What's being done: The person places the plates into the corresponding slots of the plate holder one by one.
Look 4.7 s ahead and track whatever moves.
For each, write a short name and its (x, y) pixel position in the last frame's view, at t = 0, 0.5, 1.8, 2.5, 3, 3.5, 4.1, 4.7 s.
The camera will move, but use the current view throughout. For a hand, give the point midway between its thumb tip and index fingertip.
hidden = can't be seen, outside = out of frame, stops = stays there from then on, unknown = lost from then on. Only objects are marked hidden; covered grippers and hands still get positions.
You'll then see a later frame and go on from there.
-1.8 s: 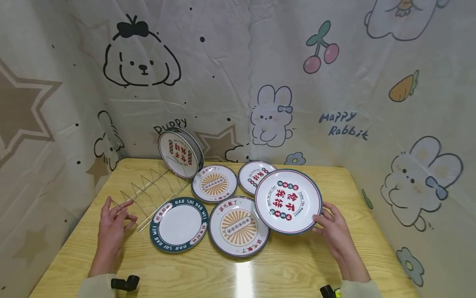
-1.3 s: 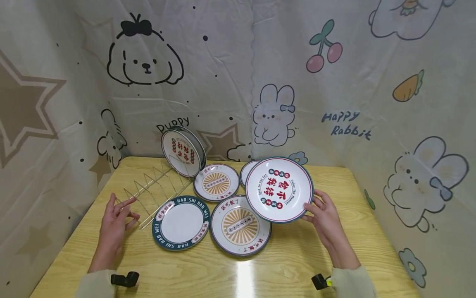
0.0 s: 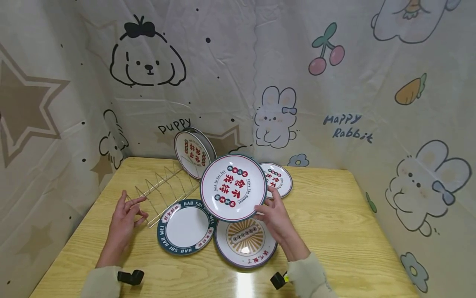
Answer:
large white plate with red characters: (234, 187) (229, 184) (205, 171) (198, 170) (197, 169) (194, 166) (192, 164) (188, 162)
right hand: (258, 195) (249, 190) (220, 177) (213, 176) (211, 174) (209, 173) (206, 172) (204, 172)

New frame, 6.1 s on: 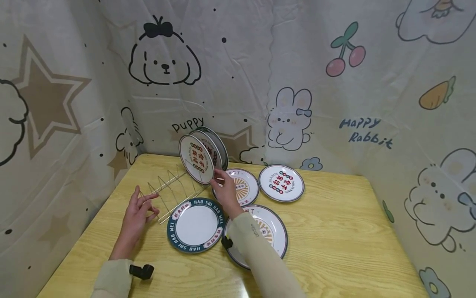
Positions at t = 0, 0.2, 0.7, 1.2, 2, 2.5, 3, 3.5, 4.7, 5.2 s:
right hand: (212, 173) (212, 173) (219, 173) (246, 173) (303, 178) (308, 186) (300, 190) stops

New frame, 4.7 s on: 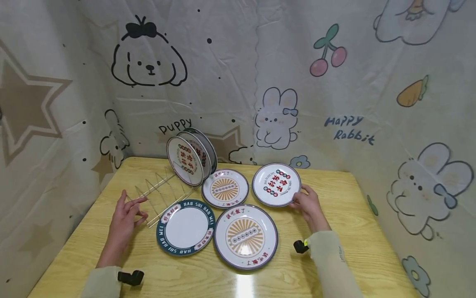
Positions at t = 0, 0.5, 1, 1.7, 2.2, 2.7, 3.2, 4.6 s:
small white plate with red characters: (276, 185) (273, 183) (265, 180) (252, 179) (240, 185) (233, 189) (223, 189) (190, 174)
right hand: (295, 190) (292, 188) (283, 185) (269, 184) (256, 190) (248, 194) (238, 195) (203, 182)

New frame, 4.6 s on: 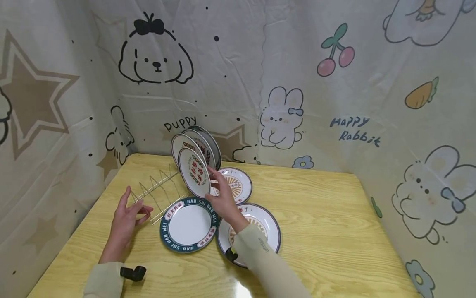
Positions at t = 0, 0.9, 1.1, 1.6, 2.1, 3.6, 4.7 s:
small white plate with red characters: (194, 172) (188, 168) (187, 167) (185, 167) stops
right hand: (207, 180) (201, 178) (201, 179) (200, 180) (197, 180) (266, 212) (279, 227)

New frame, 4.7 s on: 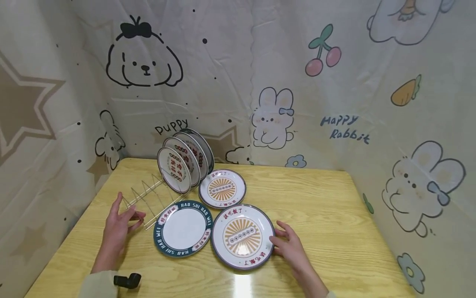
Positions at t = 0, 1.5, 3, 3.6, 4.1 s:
large plate with orange sunburst: (242, 237) (245, 237) (243, 215) (226, 207) (212, 201)
right hand: (273, 226) (271, 232) (266, 222) (246, 216) (231, 209)

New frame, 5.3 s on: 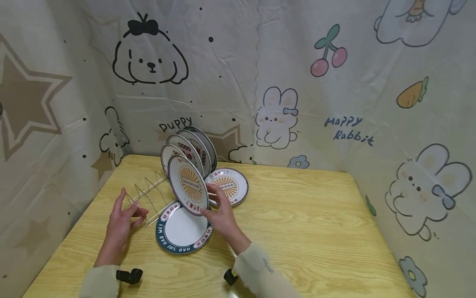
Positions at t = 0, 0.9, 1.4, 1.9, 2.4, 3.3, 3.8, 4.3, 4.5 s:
large plate with orange sunburst: (188, 185) (178, 179) (174, 175) (171, 173) (170, 171) stops
right hand: (203, 195) (192, 190) (188, 187) (185, 184) (186, 183) (185, 186) (225, 179) (255, 184) (251, 185)

